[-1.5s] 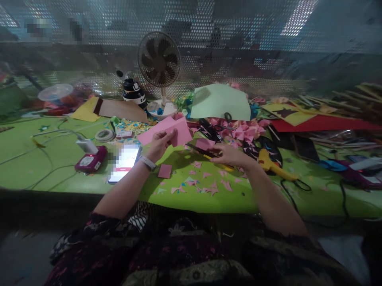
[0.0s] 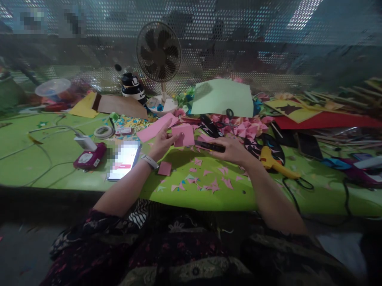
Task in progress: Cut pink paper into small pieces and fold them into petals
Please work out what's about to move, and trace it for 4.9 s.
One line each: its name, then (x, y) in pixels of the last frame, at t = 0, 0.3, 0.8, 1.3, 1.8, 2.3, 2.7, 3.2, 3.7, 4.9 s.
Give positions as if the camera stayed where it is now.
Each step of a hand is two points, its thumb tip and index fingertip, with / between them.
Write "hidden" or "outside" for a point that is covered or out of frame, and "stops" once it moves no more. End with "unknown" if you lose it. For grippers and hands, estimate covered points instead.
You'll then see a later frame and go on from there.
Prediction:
black and yellow utility knife: (211, 146) (210, 148) (210, 149) (213, 145) (212, 142) (206, 149) (203, 154) (206, 161) stops
short pink paper piece: (183, 135) (184, 135) (184, 135) (181, 132) (185, 135) (185, 135) (187, 137) (188, 134) (179, 123) (197, 139)
left hand: (183, 135)/(174, 119) (185, 136)/(180, 121) (183, 135)/(176, 119) (181, 132)/(173, 117) (184, 133)/(181, 129) (184, 133)/(179, 121) (187, 136)/(181, 122) (191, 140)/(189, 134) (184, 131)/(184, 134) (189, 137)/(187, 137)
right hand: (209, 152)/(204, 143) (208, 153)/(201, 144) (208, 153)/(201, 145) (210, 151)/(204, 142) (209, 147)/(205, 136) (204, 153)/(197, 145) (199, 158)/(192, 152) (198, 147)/(200, 145) (210, 136)/(212, 139) (202, 140)/(204, 142)

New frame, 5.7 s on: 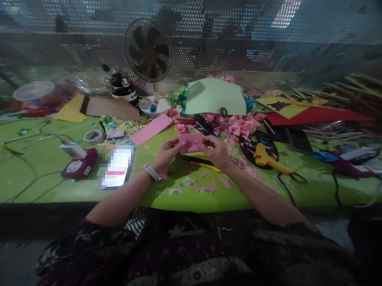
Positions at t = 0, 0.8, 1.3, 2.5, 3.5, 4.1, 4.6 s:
black and yellow utility knife: (202, 161) (202, 161) (202, 161) (202, 161) (202, 161) (202, 159) (217, 134)
short pink paper piece: (191, 142) (193, 145) (190, 140) (193, 141) (190, 144) (179, 131) (178, 131)
left hand: (189, 142)/(188, 142) (193, 149)/(190, 143) (193, 150)/(189, 139) (191, 151)/(188, 140) (185, 143)/(182, 134) (175, 133)/(171, 129) (173, 132)/(165, 136)
right hand: (196, 142)/(199, 145) (195, 142)/(196, 145) (194, 144)/(199, 149) (193, 153)/(194, 154) (193, 154)/(201, 156) (200, 163)/(199, 158) (217, 143)/(214, 133)

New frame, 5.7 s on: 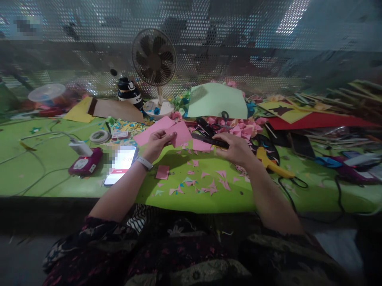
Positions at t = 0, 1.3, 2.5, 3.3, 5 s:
black and yellow utility knife: (214, 141) (207, 149) (201, 163) stops
short pink paper piece: (180, 133) (183, 138) (192, 148) (201, 145) (201, 145)
long pink paper strip: (152, 131) (152, 131) (152, 131) (168, 122) (176, 96)
left hand: (176, 134)/(170, 137) (180, 136)/(177, 135) (190, 146)/(188, 138) (174, 128)/(172, 127) (174, 101)/(172, 104)
right hand: (215, 148)/(211, 139) (207, 153)/(198, 146) (197, 145)/(202, 150) (208, 139)/(207, 141) (206, 140)/(205, 135)

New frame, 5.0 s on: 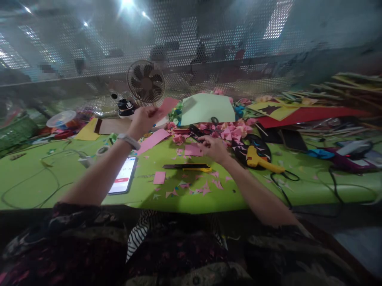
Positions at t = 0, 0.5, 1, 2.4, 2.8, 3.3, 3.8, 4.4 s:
long pink paper strip: (164, 110) (192, 140) (174, 136) (188, 142) (188, 142) (186, 142) stops
left hand: (163, 114)/(163, 117) (184, 141)/(181, 134) (181, 139)/(183, 139) (191, 154)/(191, 149) (192, 157)/(191, 150) (191, 155)/(189, 149) (191, 156)/(190, 151) (192, 157)/(190, 155)
right hand: (196, 144)/(196, 140) (203, 136)/(201, 139) (189, 154)/(190, 157) (192, 143)/(197, 146) (194, 141)/(198, 145) (191, 144)/(196, 148) stops

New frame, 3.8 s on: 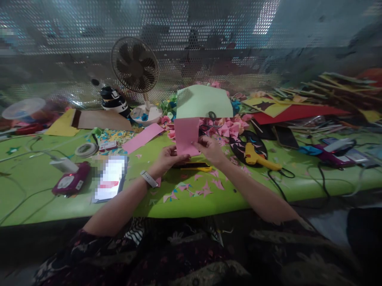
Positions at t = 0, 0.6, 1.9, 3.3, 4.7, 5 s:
left hand: (190, 156)/(188, 149) (191, 157)/(188, 154) (188, 152)/(183, 150) (185, 151)/(181, 145) (177, 146)/(176, 136) (171, 140)/(171, 126)
right hand: (191, 143)/(196, 146) (191, 142)/(195, 147) (187, 153)/(191, 155) (188, 155)/(189, 154) (190, 151)/(194, 150) (187, 155)/(188, 154)

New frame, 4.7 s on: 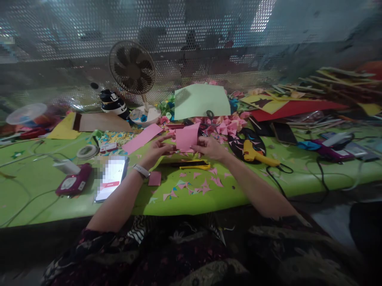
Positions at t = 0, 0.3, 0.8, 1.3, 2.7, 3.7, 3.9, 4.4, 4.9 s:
black and yellow utility knife: (189, 164) (189, 164) (189, 164) (194, 153) (199, 141) (195, 145) (196, 145) (189, 150) (184, 166)
long pink paper strip: (187, 137) (180, 137) (177, 141) (167, 135) (167, 134) (164, 133) (162, 133) (164, 134) (170, 138)
left hand: (176, 146)/(175, 136) (169, 139)/(170, 126) (172, 138)/(170, 140) (164, 134)/(162, 136) (165, 133)/(160, 128) (163, 134)/(155, 126) (163, 134)/(155, 126) (164, 134)/(155, 128) (172, 138)/(167, 134)
right hand: (188, 150)/(192, 149) (186, 154)/(187, 153) (185, 165)/(187, 158) (199, 158)/(195, 150) (202, 147)/(199, 138) (197, 150)/(194, 142) (197, 151)/(193, 144) (192, 155)/(187, 148) (183, 154)/(186, 156)

